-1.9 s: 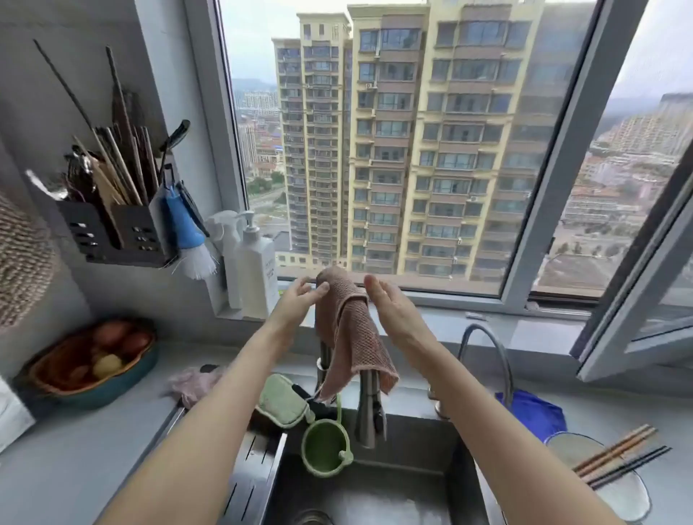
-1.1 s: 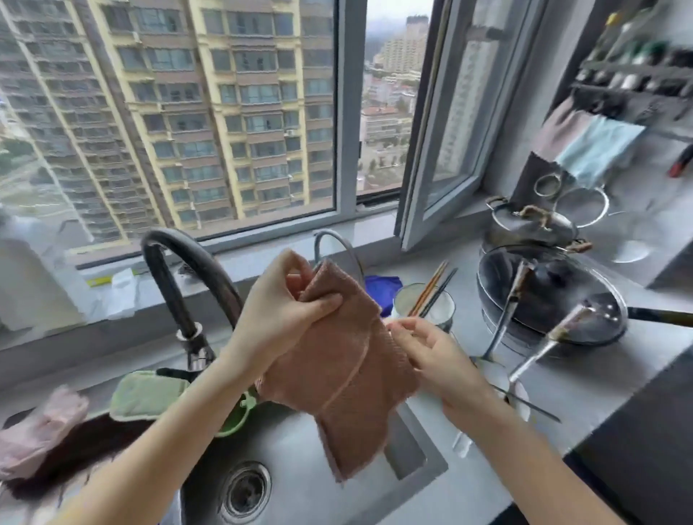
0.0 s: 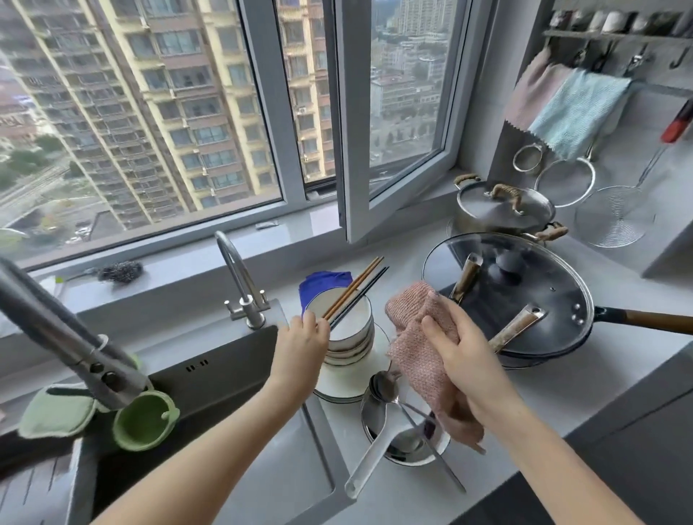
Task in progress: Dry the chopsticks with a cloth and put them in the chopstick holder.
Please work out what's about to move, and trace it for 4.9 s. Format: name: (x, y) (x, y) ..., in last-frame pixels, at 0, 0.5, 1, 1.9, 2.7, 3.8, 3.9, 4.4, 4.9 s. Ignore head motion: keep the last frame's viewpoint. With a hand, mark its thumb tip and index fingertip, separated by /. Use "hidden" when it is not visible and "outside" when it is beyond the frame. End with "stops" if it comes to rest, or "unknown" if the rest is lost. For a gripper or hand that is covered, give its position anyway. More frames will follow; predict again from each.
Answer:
pink dish cloth: (424, 352) (406, 346) (372, 260) (334, 248) (288, 269) outside outside outside outside
black chopsticks: (355, 301) (344, 304) (387, 233) (309, 283) (314, 279) outside outside outside outside
left hand: (288, 368)/(306, 350) (281, 371)/(300, 357) (350, 273)/(348, 298) (295, 291)/(289, 322) (283, 321)/(294, 356) outside outside outside outside
right hand: (418, 313)/(419, 290) (403, 312)/(400, 291) (366, 245)/(402, 217) (341, 210)/(369, 191) (300, 239)/(294, 228) outside outside outside outside

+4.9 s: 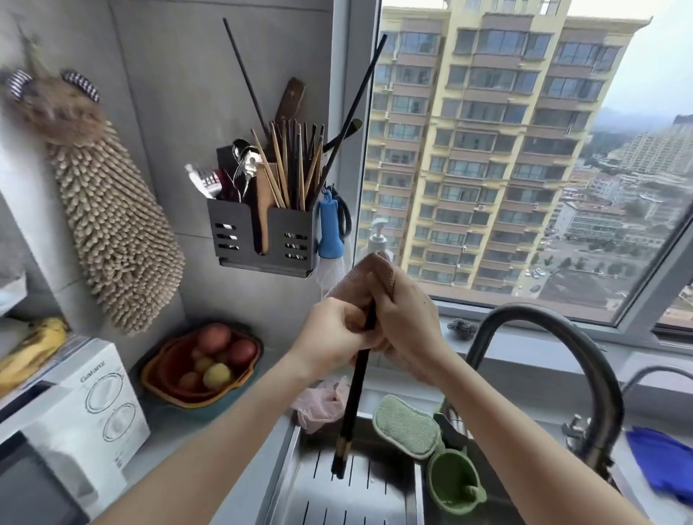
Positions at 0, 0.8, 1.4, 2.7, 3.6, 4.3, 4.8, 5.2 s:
pink dish cloth: (363, 284) (380, 272) (413, 312) outside outside outside outside outside
black chopsticks: (360, 373) (272, 133) hidden hidden hidden hidden hidden hidden
left hand: (387, 333)/(358, 344) (285, 116)/(275, 132) (306, 187)/(298, 171) outside outside outside outside outside
right hand: (369, 276)/(368, 271) (401, 261)/(397, 262) (426, 298)/(419, 299) outside outside outside outside outside

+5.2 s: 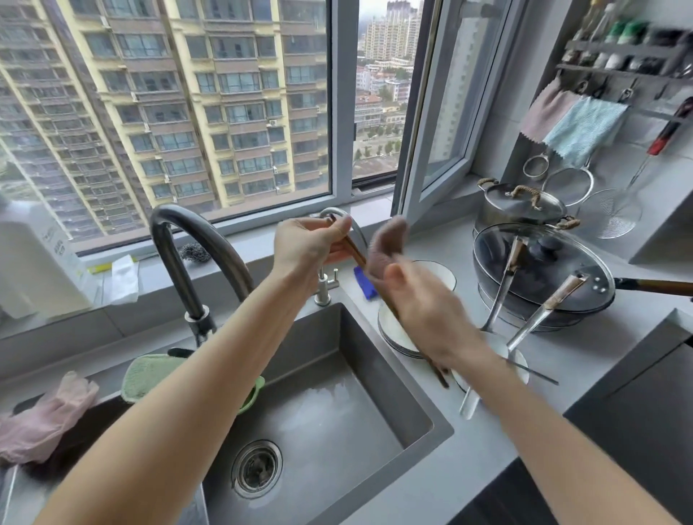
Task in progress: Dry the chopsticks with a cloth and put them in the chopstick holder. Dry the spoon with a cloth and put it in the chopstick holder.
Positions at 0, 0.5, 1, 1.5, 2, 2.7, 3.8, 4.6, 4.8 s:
pink dish cloth: (387, 251) (357, 324) (299, 218) outside outside outside (599, 399) (600, 377) (594, 370)
brown wooden chopsticks: (384, 298) (338, 273) (81, 188) outside outside hidden hidden hidden hidden
left hand: (351, 221)/(349, 230) (306, 213)/(304, 222) outside unknown
right hand: (383, 263)/(376, 268) (357, 322)/(366, 310) (286, 214)/(288, 197) outside outside outside (607, 359)/(590, 342) (604, 351)/(591, 337) (598, 337)/(584, 323)

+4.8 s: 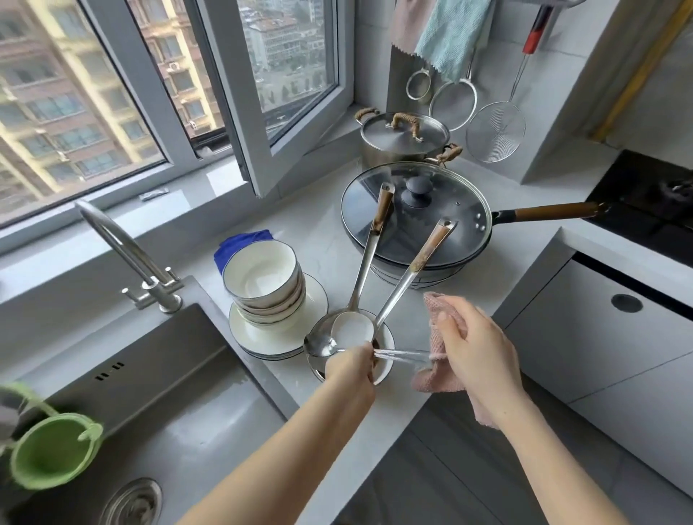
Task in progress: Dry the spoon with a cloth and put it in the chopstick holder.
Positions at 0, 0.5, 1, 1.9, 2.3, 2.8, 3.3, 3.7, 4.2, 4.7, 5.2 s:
pink dish cloth: (444, 352) (390, 337) (330, 352) (308, 337) (237, 369) (143, 433) (12, 483) outside hidden hidden hidden
metal spoons: (368, 352) (319, 365) (299, 358) (281, 343) (224, 308) (130, 405) outside outside hidden hidden hidden
left hand: (368, 350)/(366, 352) (320, 361)/(325, 371) (290, 359)/(301, 384) (272, 344)/(275, 374) (210, 317)/(223, 348) (22, 335)/(32, 310) outside outside unknown
right hand: (446, 311)/(435, 294) (394, 297)/(383, 283) (316, 301)/(317, 298) (318, 277)/(324, 291) (246, 282)/(230, 291) (77, 370)/(69, 378) outside outside unknown

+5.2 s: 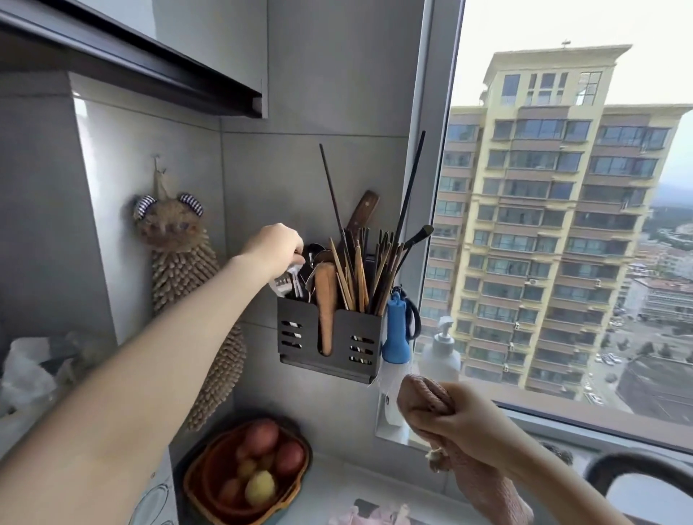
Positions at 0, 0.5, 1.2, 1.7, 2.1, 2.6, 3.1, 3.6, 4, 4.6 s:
pink dish cloth: (460, 455) (511, 496) hidden hidden hidden hidden outside outside outside outside
left hand: (297, 258)/(291, 260) (307, 253)/(306, 235) outside unknown
right hand: (413, 422)/(432, 425) (450, 425)/(469, 427) unknown

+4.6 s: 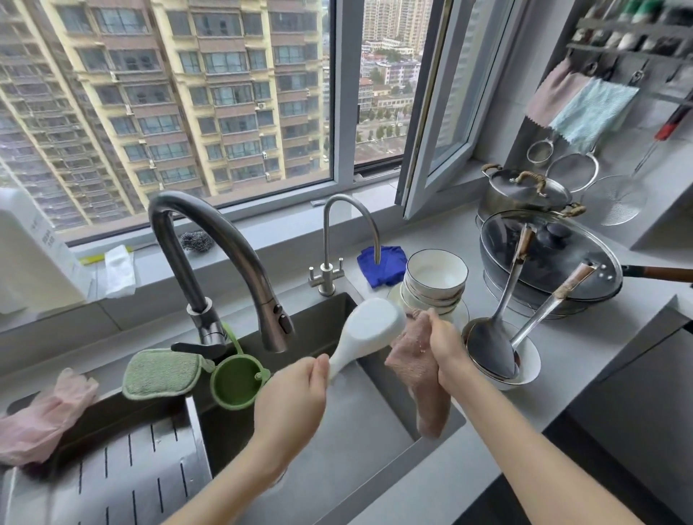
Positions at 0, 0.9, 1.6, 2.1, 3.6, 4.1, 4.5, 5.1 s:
pink dish cloth: (420, 368) (413, 351) (391, 382) (415, 272) (126, 287) outside outside outside
white plastic rice spoon: (357, 338) (371, 343) (365, 367) (328, 308) outside hidden hidden hidden
left hand: (324, 352)/(316, 388) (342, 357)/(342, 376) (360, 362)/(336, 383) (305, 336)/(303, 356) outside unknown
right hand: (423, 309)/(399, 316) (431, 297)/(427, 293) (373, 298)/(383, 331) (431, 232)/(419, 253) (97, 271)/(101, 243) outside outside outside

